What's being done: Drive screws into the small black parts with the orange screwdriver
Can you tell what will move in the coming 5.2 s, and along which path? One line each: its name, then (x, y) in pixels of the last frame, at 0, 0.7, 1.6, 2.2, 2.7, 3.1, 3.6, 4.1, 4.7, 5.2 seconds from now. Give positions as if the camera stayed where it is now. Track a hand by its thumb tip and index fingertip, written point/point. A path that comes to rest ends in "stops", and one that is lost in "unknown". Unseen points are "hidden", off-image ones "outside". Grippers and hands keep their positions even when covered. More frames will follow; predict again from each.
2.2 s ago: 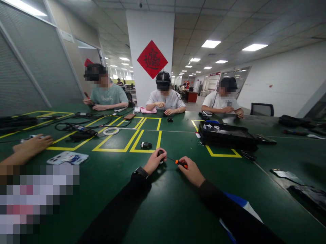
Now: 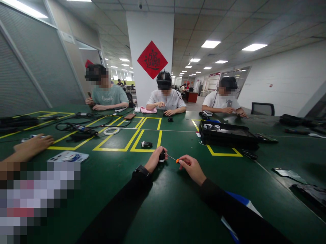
right hand: (181, 161)/(179, 161) (182, 162)/(180, 161) (181, 165)/(179, 160) (181, 164)/(180, 159) (182, 164)/(177, 160) (182, 162)/(178, 162) (181, 163)/(179, 159) (184, 157)/(184, 155) (185, 158)/(182, 158) (181, 164)/(180, 164)

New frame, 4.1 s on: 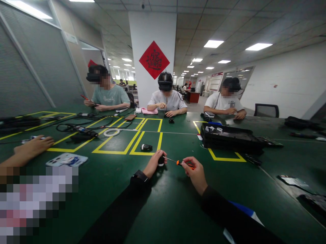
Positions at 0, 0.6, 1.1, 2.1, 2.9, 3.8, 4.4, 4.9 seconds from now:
right hand: (184, 163)/(184, 161) (186, 165)/(183, 165) (181, 171)/(180, 171) (182, 171)/(180, 170) (186, 167)/(186, 166) (188, 166)/(187, 167) (185, 168)/(185, 167) (182, 172)/(180, 172)

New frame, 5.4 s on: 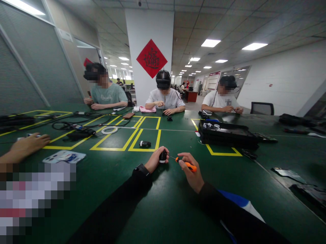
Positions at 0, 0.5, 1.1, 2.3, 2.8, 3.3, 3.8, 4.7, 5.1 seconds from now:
orange and black screwdriver: (179, 160) (180, 161) (180, 161) (184, 156) (182, 154) (181, 157) (178, 157) (179, 163) (180, 163)
right hand: (181, 162)/(180, 157) (182, 164)/(183, 162) (182, 163)/(183, 162) (190, 155)/(186, 156) (187, 156)/(186, 154) (188, 156)/(184, 156) (183, 160)/(181, 156) (182, 163)/(179, 167) (181, 164)/(179, 164)

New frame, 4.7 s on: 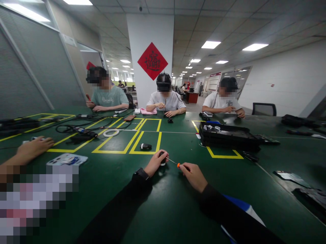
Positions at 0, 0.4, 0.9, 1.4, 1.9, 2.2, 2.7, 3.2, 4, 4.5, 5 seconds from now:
orange and black screwdriver: (180, 166) (180, 167) (181, 163) (179, 162) (180, 167) (180, 167) (180, 166) (181, 167) (180, 164) (185, 159) (185, 160)
right hand: (182, 166)/(180, 170) (181, 167)/(179, 167) (184, 163)/(185, 161) (184, 164)/(183, 162) (180, 169)/(179, 167) (179, 169)/(179, 168) (181, 167)/(179, 168) (182, 166)/(180, 168) (181, 165)/(181, 163) (189, 158)/(187, 159) (189, 158)/(185, 161)

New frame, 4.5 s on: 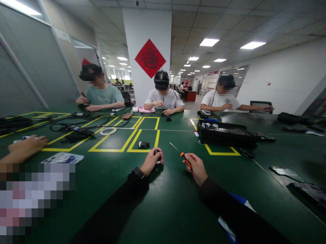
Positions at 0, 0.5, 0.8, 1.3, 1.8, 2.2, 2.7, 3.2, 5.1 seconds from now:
orange and black screwdriver: (183, 156) (183, 157) (180, 159) (177, 162) stops
right hand: (187, 155)/(185, 156) (187, 155)/(183, 158) (183, 157)/(180, 160) (179, 164)/(178, 162) (180, 165)/(177, 165) stops

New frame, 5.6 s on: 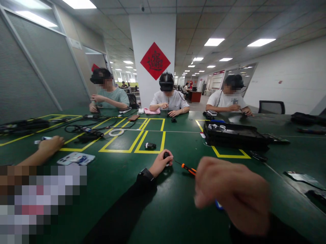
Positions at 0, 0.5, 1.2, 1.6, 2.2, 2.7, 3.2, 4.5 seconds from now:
right hand: (203, 180)/(195, 186) (188, 169)/(185, 167) (188, 169)/(187, 167) (188, 170)/(188, 167) (188, 169)/(187, 167) (190, 161)/(186, 162) (188, 166)/(186, 165) (190, 166)/(186, 165)

